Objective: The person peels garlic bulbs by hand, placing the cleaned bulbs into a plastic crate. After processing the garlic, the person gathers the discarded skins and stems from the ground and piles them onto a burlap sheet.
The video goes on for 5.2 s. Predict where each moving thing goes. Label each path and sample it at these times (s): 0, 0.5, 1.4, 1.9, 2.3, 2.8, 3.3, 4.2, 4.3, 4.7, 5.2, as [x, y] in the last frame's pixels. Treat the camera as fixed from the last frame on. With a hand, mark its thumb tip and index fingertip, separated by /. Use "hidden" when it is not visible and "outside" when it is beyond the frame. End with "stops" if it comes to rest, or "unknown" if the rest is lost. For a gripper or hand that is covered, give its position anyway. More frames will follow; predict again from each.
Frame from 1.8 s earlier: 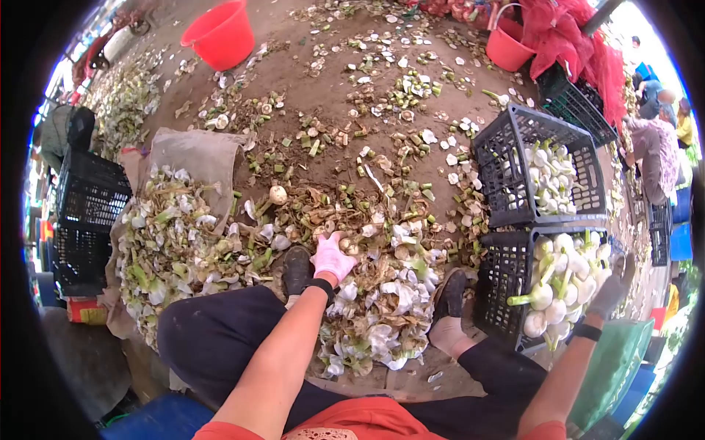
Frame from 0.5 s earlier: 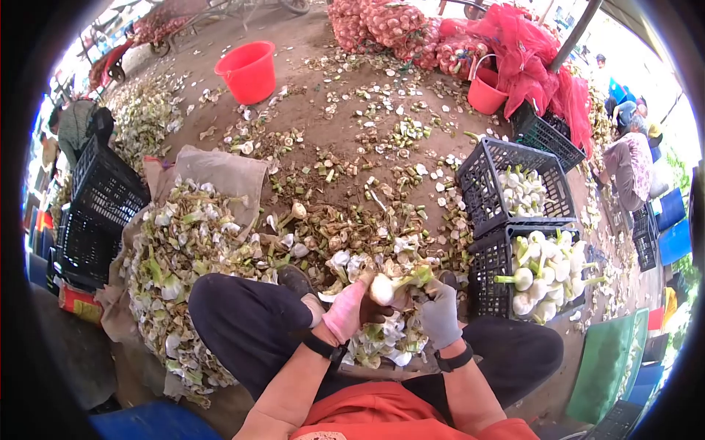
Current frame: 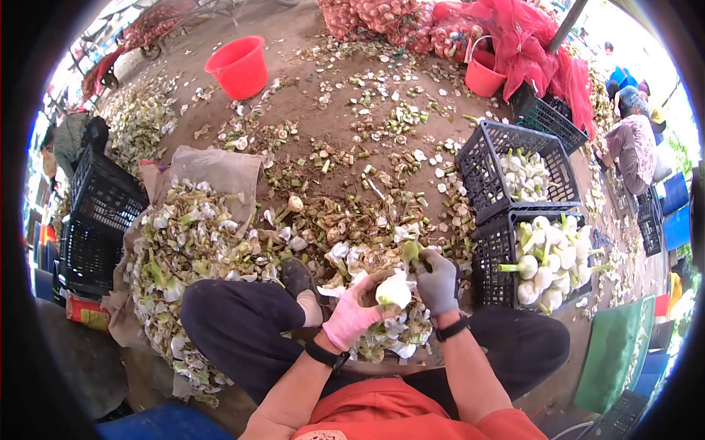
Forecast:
large garlic bulb with green stem: [393, 291] [383, 287] [385, 279] [480, 181] hidden hidden hidden hidden hidden hidden hidden
small garlic bulb with stem: [336, 234] [336, 234] [336, 234] [336, 234] [334, 229] [381, 249] [377, 270] [379, 272] [376, 268] [378, 275] [377, 278]
left hand: [394, 307]/[388, 273] [385, 302]/[380, 267] [380, 277]/[380, 268] [340, 254]/[338, 248] [344, 231]/[328, 229] [388, 266]/[379, 239] [388, 285]/[375, 255] [387, 290]/[371, 257] [385, 287]/[370, 258] [383, 292]/[373, 261] [381, 289]/[378, 262]
right hand: [418, 268]/[417, 258] [398, 279]/[393, 271] [390, 283]/[386, 266] [490, 192]/[475, 184] [411, 222]/[404, 219] [380, 248]/[385, 234] [394, 263]/[389, 253] [398, 274]/[397, 254] [397, 270]/[395, 251] [394, 274]/[391, 265] [400, 275]/[397, 265]

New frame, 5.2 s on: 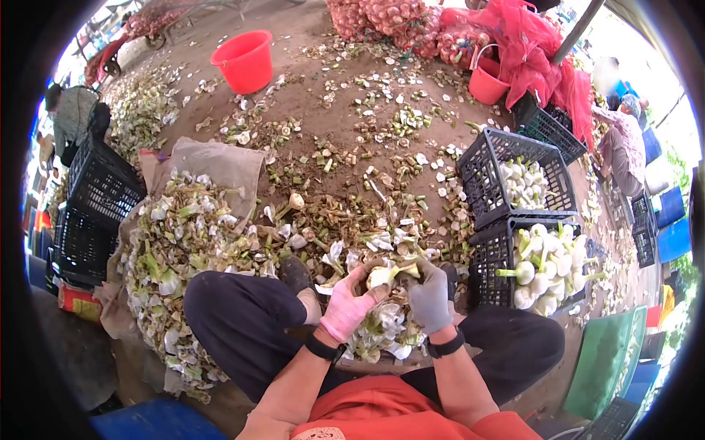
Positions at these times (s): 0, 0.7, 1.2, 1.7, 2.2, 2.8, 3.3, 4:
small garlic bulb with stem: [380, 278] [379, 290] [380, 305] [376, 295] [384, 301] [521, 176] hidden hidden
small garlic bulb with thin stem: hidden hidden hidden hidden hidden hidden [383, 238] [386, 278]
left hand: [387, 289]/[383, 262] [375, 291]/[381, 273] [369, 291]/[393, 281] [384, 309]/[376, 268] [389, 314]/[376, 271] [349, 240]/[351, 229] [373, 230]/[378, 223] [388, 295]/[388, 262]
right hand: [403, 275]/[401, 266] [398, 288]/[393, 279] [398, 288]/[399, 283] [404, 290]/[401, 274] [419, 286]/[411, 274] [502, 206]/[497, 202] [389, 247]/[397, 234] [402, 268]/[396, 266]

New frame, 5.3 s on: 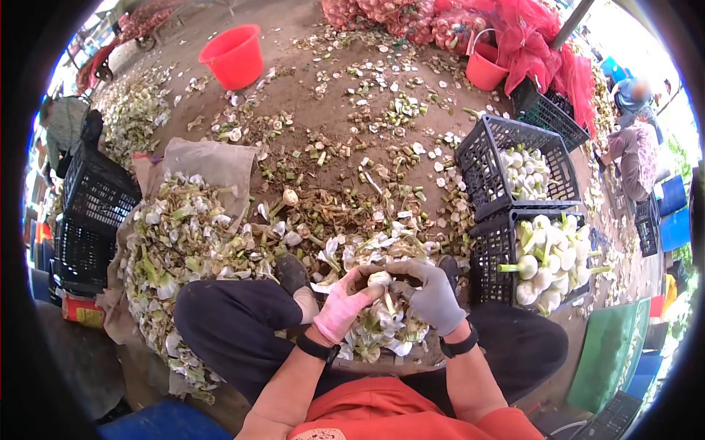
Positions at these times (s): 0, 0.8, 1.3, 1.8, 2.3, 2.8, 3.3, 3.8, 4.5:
small garlic bulb with thin stem: [380, 282] [374, 290] [460, 211] hidden hidden hidden hidden hidden hidden
garlic bulb with long thick stem: [290, 197] [290, 197] [290, 197] [289, 192] [370, 232] [382, 263] [374, 263] [388, 287] [374, 284]
left hand: [380, 288]/[380, 268] [374, 298]/[375, 270] [340, 238]/[334, 224] [303, 204]/[300, 195] [382, 242]/[361, 214] [394, 283]/[374, 246] [361, 253]/[374, 257] [389, 303]/[386, 266] [375, 276]/[374, 259]
right hand: [394, 285]/[390, 267] [413, 273]/[410, 263] [466, 215]/[457, 210] [400, 221]/[393, 220] [397, 241]/[385, 236] [403, 253]/[396, 241] [407, 270]/[401, 262] [421, 265]/[420, 254] [400, 287]/[399, 282]

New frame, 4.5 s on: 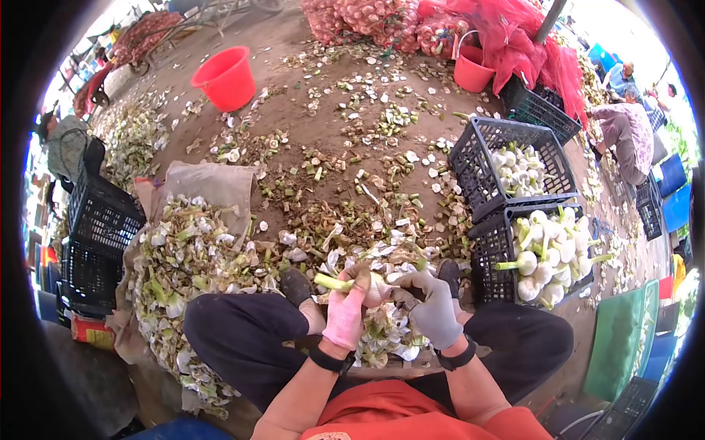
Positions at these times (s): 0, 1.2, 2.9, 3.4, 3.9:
garlic bulb with long thick stem: [371, 289] [605, 271] hidden hidden hidden
bunch of garlic skins and stems: [380, 313] [380, 313] [377, 280] [229, 250] [183, 264]
left hand: [372, 281]/[370, 266] [397, 284]/[401, 268] [332, 225]/[319, 214] [198, 240]/[192, 230] [253, 301]/[237, 280]
right hand: [397, 291]/[395, 286] [595, 277]/[605, 262] [406, 281]/[400, 272] [218, 235]/[212, 241] [370, 295]/[383, 278]

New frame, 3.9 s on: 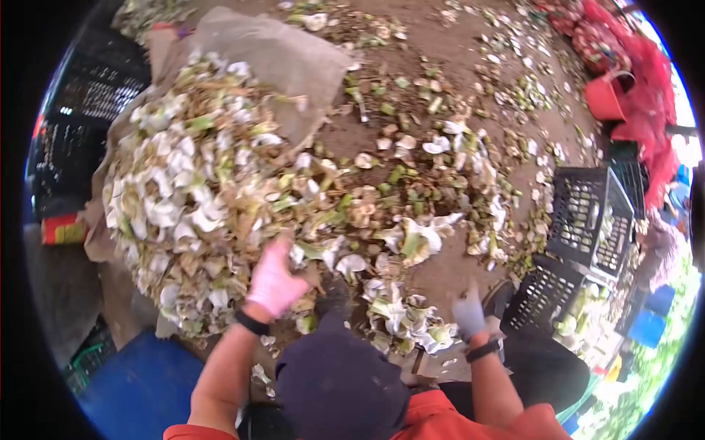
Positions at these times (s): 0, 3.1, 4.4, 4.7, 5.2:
bunch of garlic peel scraps: [413, 220] [367, 131] [265, 267] [233, 272] [128, 126]
left hand: [303, 272]/[282, 230] [344, 186]/[315, 152] [242, 285]/[244, 275] [237, 290]/[241, 272] [77, 194]/[83, 176]
right hand: [443, 294]/[459, 276] [457, 79]/[462, 68] [284, 225]/[275, 224] [237, 245]/[215, 257] [119, 145]/[119, 136]

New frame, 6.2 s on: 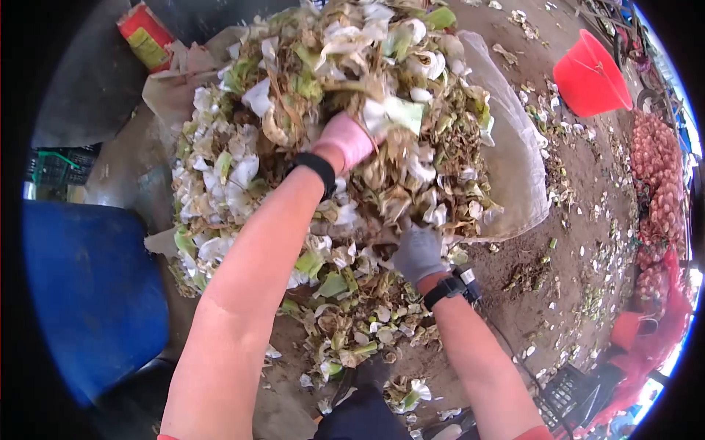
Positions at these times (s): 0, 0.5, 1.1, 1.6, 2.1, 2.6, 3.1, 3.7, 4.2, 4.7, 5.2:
handful of garlic peel scraps: [363, 324] [363, 324] [363, 324] [363, 324] [319, 343] [311, 335] hidden hidden hidden hidden hidden
burlap sheet: [347, 148] [347, 158] [323, 169] [273, 187] [271, 183] [271, 183] [271, 183] [305, 189] [332, 188] stops
left hand: [384, 137]/[376, 127] [341, 290]/[347, 260] [300, 295]/[291, 281] [213, 312]/[195, 305] [264, 293]/[260, 288] [306, 367]/[301, 353] [194, 344]/[183, 340] [232, 256]/[223, 248] [323, 345]/[315, 327] [336, 367]/[324, 339] [238, 269]/[176, 207]
right hand: [395, 243]/[404, 219] [404, 284]/[404, 279] [413, 288]/[413, 279] [442, 307]/[446, 290] [335, 317]/[356, 300] [327, 364]/[323, 346] [434, 300]/[433, 273] [347, 269]/[351, 270] [334, 357]/[328, 336] [356, 359]/[362, 342] [431, 361]/[497, 258]

